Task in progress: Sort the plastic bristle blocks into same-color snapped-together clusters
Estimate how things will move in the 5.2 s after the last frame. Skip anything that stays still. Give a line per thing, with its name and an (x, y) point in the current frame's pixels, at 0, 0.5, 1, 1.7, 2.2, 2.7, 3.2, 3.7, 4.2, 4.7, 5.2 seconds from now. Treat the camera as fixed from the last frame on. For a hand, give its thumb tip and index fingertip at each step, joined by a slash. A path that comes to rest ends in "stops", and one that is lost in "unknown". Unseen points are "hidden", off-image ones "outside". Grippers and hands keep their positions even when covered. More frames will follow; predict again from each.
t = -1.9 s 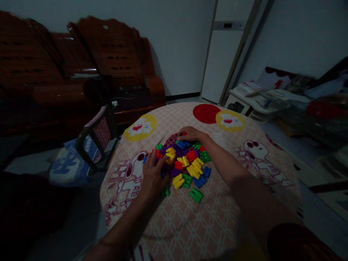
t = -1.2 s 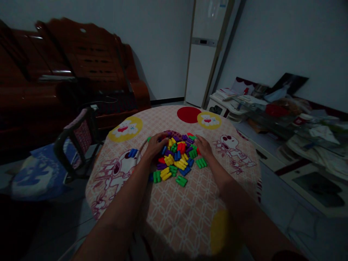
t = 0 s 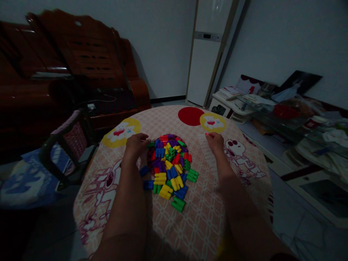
red plastic block: (198, 145) (209, 138) stops
red plastic block: (188, 157) (189, 158) (187, 147) (206, 136) (207, 137) (207, 138) (207, 138) (207, 138) hidden hidden hidden
red plastic block: (164, 140) (164, 140) (164, 140) (164, 140) (164, 140) (165, 138) (174, 145) (181, 147) (201, 139) (203, 146) (204, 138)
left hand: (150, 140)/(149, 138) (185, 156)/(186, 154) (183, 146)/(185, 144) (176, 138)/(177, 137) (153, 135)/(153, 133) (163, 138)/(164, 135) (174, 143)/(176, 142) (181, 145)/(183, 141) (181, 138)/(182, 133) (173, 135)/(174, 131) (162, 135)/(163, 131)
right hand: (206, 135)/(206, 136) (212, 134)/(209, 141) (190, 143)/(190, 145) (207, 137)/(207, 139) (207, 137)/(208, 139) (198, 137)/(197, 139) (182, 146)/(180, 142) (182, 145)/(182, 146) (203, 139)/(202, 138) (207, 145)/(206, 147) (205, 139)/(205, 140)

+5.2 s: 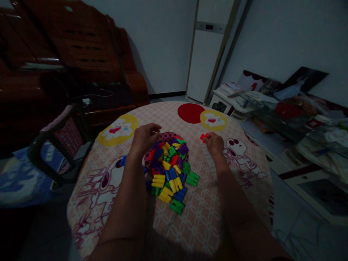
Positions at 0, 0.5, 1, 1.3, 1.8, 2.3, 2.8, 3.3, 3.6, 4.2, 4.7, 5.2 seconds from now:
red plastic block: hidden hidden (153, 144) (180, 140) (190, 140) (208, 139) stops
red plastic block: (175, 159) (175, 159) (175, 159) (175, 159) (175, 159) (175, 159) (175, 159) (173, 159) (194, 139) (216, 142) (215, 140) (212, 140)
left hand: (160, 134)/(162, 130) (156, 151)/(155, 145) (154, 142)/(154, 138) (179, 138)/(178, 136) (186, 141)/(186, 138) (172, 133)/(170, 131) (163, 146)/(164, 141) (158, 148)/(161, 142) (160, 143)/(161, 139) (160, 140)/(160, 136) stops
right hand: (205, 138)/(205, 139) (193, 139)/(193, 141) (183, 145)/(181, 146) (181, 141)/(182, 144) (193, 140)/(194, 137) (212, 140)/(209, 140) (210, 138)/(208, 138) (173, 163)/(173, 161) (196, 140)/(195, 139) (220, 142)/(217, 140) (213, 144)/(213, 136) (216, 140)/(214, 132)

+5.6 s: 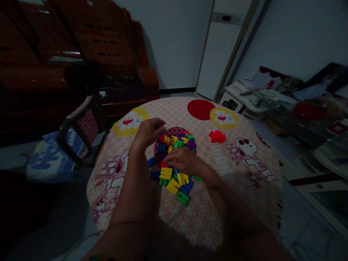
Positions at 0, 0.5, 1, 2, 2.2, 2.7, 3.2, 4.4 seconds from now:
red plastic block: (164, 165) (163, 166) (193, 137) hidden hidden hidden hidden hidden
red plastic block: (162, 138) (162, 138) (162, 138) (165, 137) (166, 136) (185, 138) (217, 136) (217, 137)
left hand: (164, 129)/(165, 125) (162, 128)/(163, 125) (162, 128)/(163, 125) (163, 138)/(166, 135) (164, 139)/(168, 136) (182, 137)/(185, 134) (183, 130)/(183, 126) (145, 123)/(147, 120)
right hand: (170, 162)/(165, 164) (165, 166)/(162, 167) (193, 136)/(192, 136) (208, 132)/(207, 135) (196, 136)/(194, 139) (188, 137)/(186, 130) (220, 137)/(218, 136) (183, 137)/(179, 134)

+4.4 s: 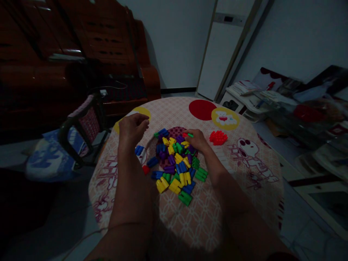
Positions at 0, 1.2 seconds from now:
red plastic block: (185, 134) (208, 141)
left hand: (148, 122)/(149, 119) (199, 155)/(204, 145)
right hand: (185, 137)/(181, 134) (216, 140)/(218, 137)

